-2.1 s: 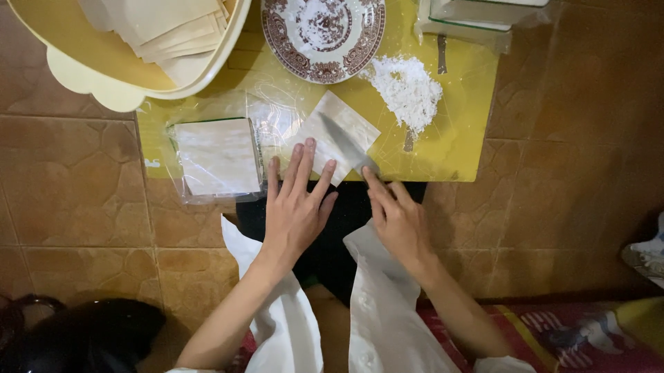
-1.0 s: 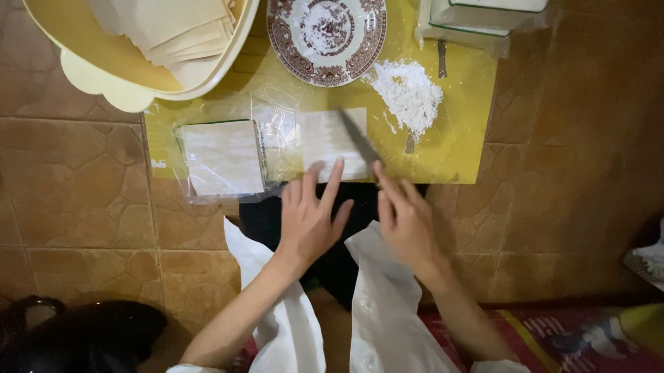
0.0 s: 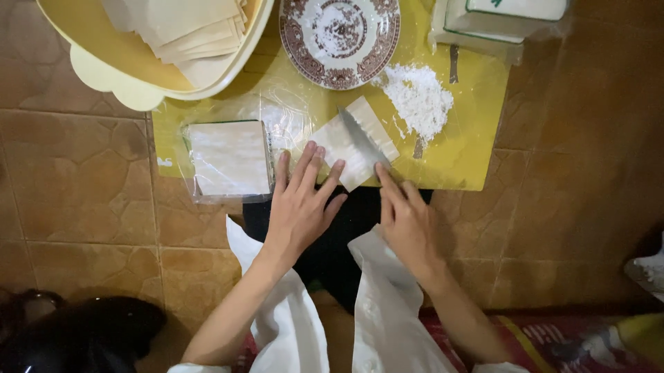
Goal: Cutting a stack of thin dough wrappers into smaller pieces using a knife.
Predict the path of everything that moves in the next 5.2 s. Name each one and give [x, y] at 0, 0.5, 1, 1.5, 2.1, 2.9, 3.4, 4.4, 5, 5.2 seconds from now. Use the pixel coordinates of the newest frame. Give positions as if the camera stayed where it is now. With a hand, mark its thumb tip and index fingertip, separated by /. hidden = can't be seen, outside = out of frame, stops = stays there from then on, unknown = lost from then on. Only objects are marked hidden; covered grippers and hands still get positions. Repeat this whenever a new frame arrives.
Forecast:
kitchen knife with wooden handle: [368, 148] [381, 143] [398, 139] [350, 168] [361, 158] [392, 143] [362, 155] [370, 155] [338, 170] [357, 155]
square dough wrapper: [353, 144] [352, 145] [347, 143] [346, 145] [345, 144] [345, 143] [342, 141] stops
left hand: [347, 195]/[344, 164] [345, 195]/[343, 164] [344, 194]/[343, 163] [328, 190]/[330, 168] [334, 194]/[331, 171] [335, 195]/[331, 170] [336, 200]/[339, 174] [336, 201]/[338, 176] [340, 205]/[341, 176] [340, 203]/[346, 172]
right hand: [381, 198]/[372, 169] [390, 190]/[382, 162] [410, 185]/[402, 158] [372, 209]/[362, 182] [380, 200]/[375, 172] [400, 191]/[396, 164] [378, 198]/[370, 171] [387, 198]/[382, 170] [365, 208]/[353, 182] [372, 199]/[364, 172]

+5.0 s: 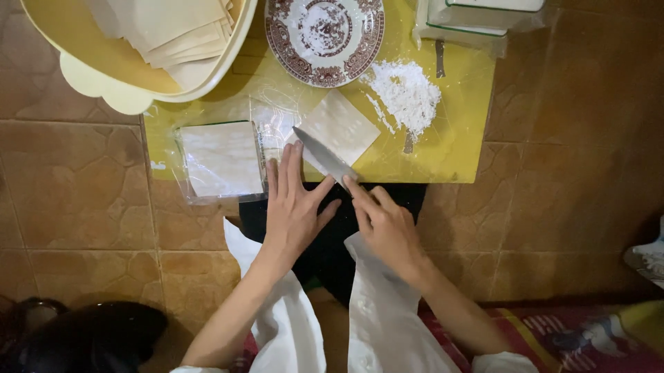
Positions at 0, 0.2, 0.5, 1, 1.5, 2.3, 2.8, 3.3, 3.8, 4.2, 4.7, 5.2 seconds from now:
kitchen knife with wooden handle: [332, 165] [350, 149] [348, 145] [336, 154] [345, 145] [345, 159] [369, 151] [367, 151] [375, 146] [393, 137] [348, 156] [367, 149]
square dough wrapper: [334, 135] [332, 135] [334, 134] [334, 134] [334, 135] [353, 142] stops
left hand: [336, 200]/[335, 171] [335, 199]/[339, 166] [335, 199]/[341, 167] [332, 200]/[340, 167] [332, 198]/[342, 164] [353, 204]/[340, 169] [357, 200]/[348, 162] [357, 198]/[350, 160] [356, 197]/[349, 159] [353, 196]/[348, 159] [353, 198]/[344, 163] [355, 198]/[349, 159]
right hand: [360, 202]/[347, 177] [367, 192]/[357, 166] [366, 191]/[354, 165] [360, 192]/[348, 165] [366, 189]/[356, 164] [364, 203]/[354, 176] [379, 198]/[373, 169] [380, 196]/[373, 167] [386, 190]/[380, 162] [398, 185]/[393, 155] [373, 194]/[359, 169] [383, 191]/[374, 165]

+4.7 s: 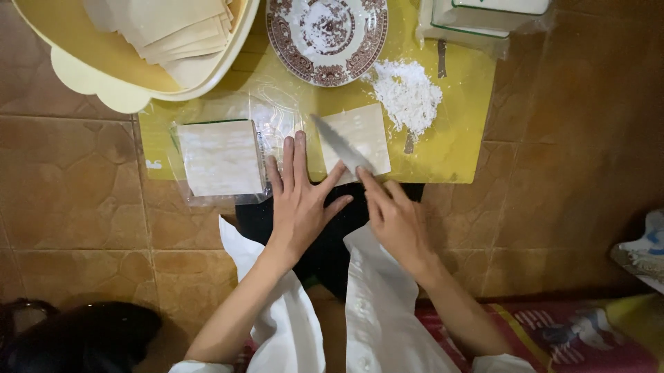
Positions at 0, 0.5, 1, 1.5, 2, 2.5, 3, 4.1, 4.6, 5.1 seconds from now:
kitchen knife with wooden handle: [348, 155] [366, 149] [399, 134] [357, 157] [367, 148] [392, 139] [358, 146] [349, 159] [377, 145] [363, 162]
square dough wrapper: [353, 143] [353, 142] [350, 140] [340, 145] [338, 145] [338, 145] [346, 146] [354, 149] stops
left hand: [351, 197]/[343, 162] [354, 197]/[349, 158] [355, 194]/[349, 156] [340, 194]/[340, 162] [340, 192]/[338, 164] [345, 195]/[341, 163] [355, 198]/[351, 163] [351, 196]/[335, 165] [352, 196]/[333, 166] [338, 194]/[334, 165]
right hand: [372, 194]/[358, 169] [382, 191]/[373, 164] [407, 183]/[402, 153] [376, 197]/[367, 170] [383, 194]/[375, 167] [400, 184]/[395, 154] [374, 186]/[366, 161] [370, 199]/[360, 172] [387, 189]/[382, 163] [384, 201]/[375, 175]

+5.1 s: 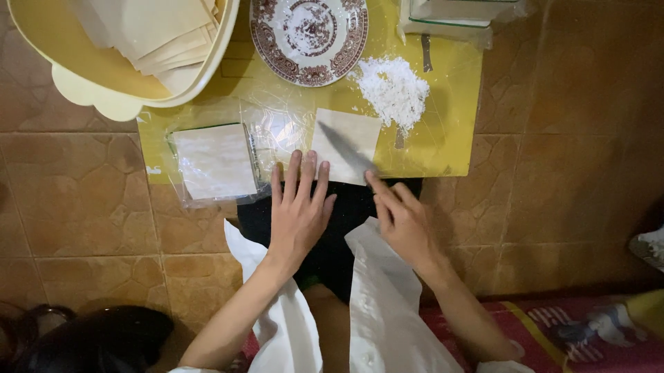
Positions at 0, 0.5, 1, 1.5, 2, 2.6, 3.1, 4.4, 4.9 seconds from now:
kitchen knife with wooden handle: [356, 160] [385, 139] [363, 143] [343, 163] [377, 142] [358, 157] [336, 166] [394, 128] [405, 127]
square dough wrapper: [344, 147] [344, 146] [340, 133] [343, 132] [342, 133] [327, 130] [323, 135] [328, 145] [327, 140]
left hand: [334, 193]/[327, 164] [334, 195]/[328, 166] [356, 187]/[332, 149] [328, 176]/[314, 145] [330, 174]/[314, 145] [329, 189]/[315, 161] [317, 176]/[309, 165] [323, 179]/[323, 173] [308, 151]/[293, 131]
right hand: [379, 197]/[368, 172] [399, 183]/[389, 158] [380, 186]/[371, 156] [365, 201]/[355, 176] [393, 185]/[386, 158] [377, 199]/[369, 171] [357, 204]/[347, 179] [406, 178]/[401, 149] [414, 176]/[410, 147]

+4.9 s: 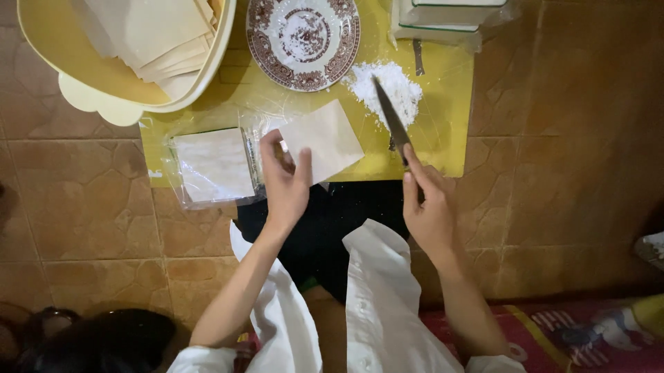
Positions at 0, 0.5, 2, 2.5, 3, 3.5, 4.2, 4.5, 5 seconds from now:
kitchen knife with wooden handle: [397, 127] [328, 159] [338, 163] [357, 152] [381, 126] [377, 127] [378, 136] stops
square dough wrapper: [322, 142] [326, 134] [333, 131] [332, 128] [332, 132] [332, 144] [312, 152] [226, 69] [166, 39]
left hand: [304, 153]/[289, 134] [332, 191]/[319, 165] [323, 185]/[311, 163] [324, 184]/[322, 156] [331, 179]/[330, 165] [326, 173]/[331, 169] [282, 161]/[270, 134] [177, 89]/[123, 47] [90, 53]/outside
right hand: [408, 175]/[403, 147] [350, 195]/[339, 172] [363, 201]/[351, 175] [379, 191]/[369, 166] [402, 162]/[395, 140] [371, 170]/[375, 136] [317, 146]/[325, 127] [213, 60]/[216, 26] [178, 19]/outside

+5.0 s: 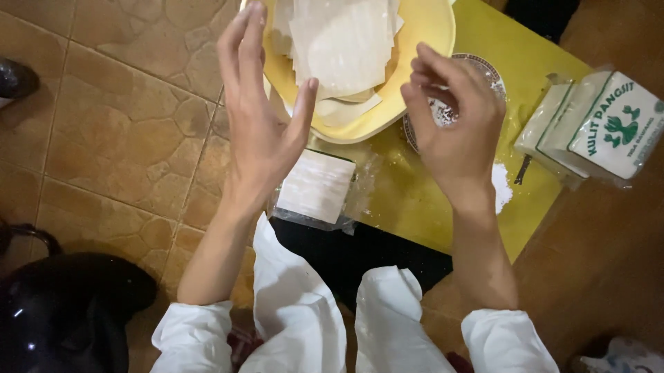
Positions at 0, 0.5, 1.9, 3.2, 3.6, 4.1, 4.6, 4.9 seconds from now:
square dough wrapper: [315, 185] [315, 185] [323, 186] [328, 210] [431, 236] [476, 250] [452, 257] [410, 285]
flour-streaked square dough wrapper: hidden hidden hidden hidden hidden [486, 279] [499, 270] [472, 233]
left hand: [311, 72]/[255, 11] [332, 197]/[342, 183] [329, 202]/[323, 192] [341, 227]/[343, 211] [445, 286]/[450, 264] [468, 277]/[474, 261] [437, 262]/[449, 233] [391, 285]/[410, 269]
right hand: [408, 84]/[421, 51] [351, 195]/[349, 175] [351, 175]/[353, 165] [352, 233]/[353, 213] [446, 256]/[457, 216] [495, 277]/[492, 232] [520, 279]/[507, 236] [495, 250]/[491, 207]

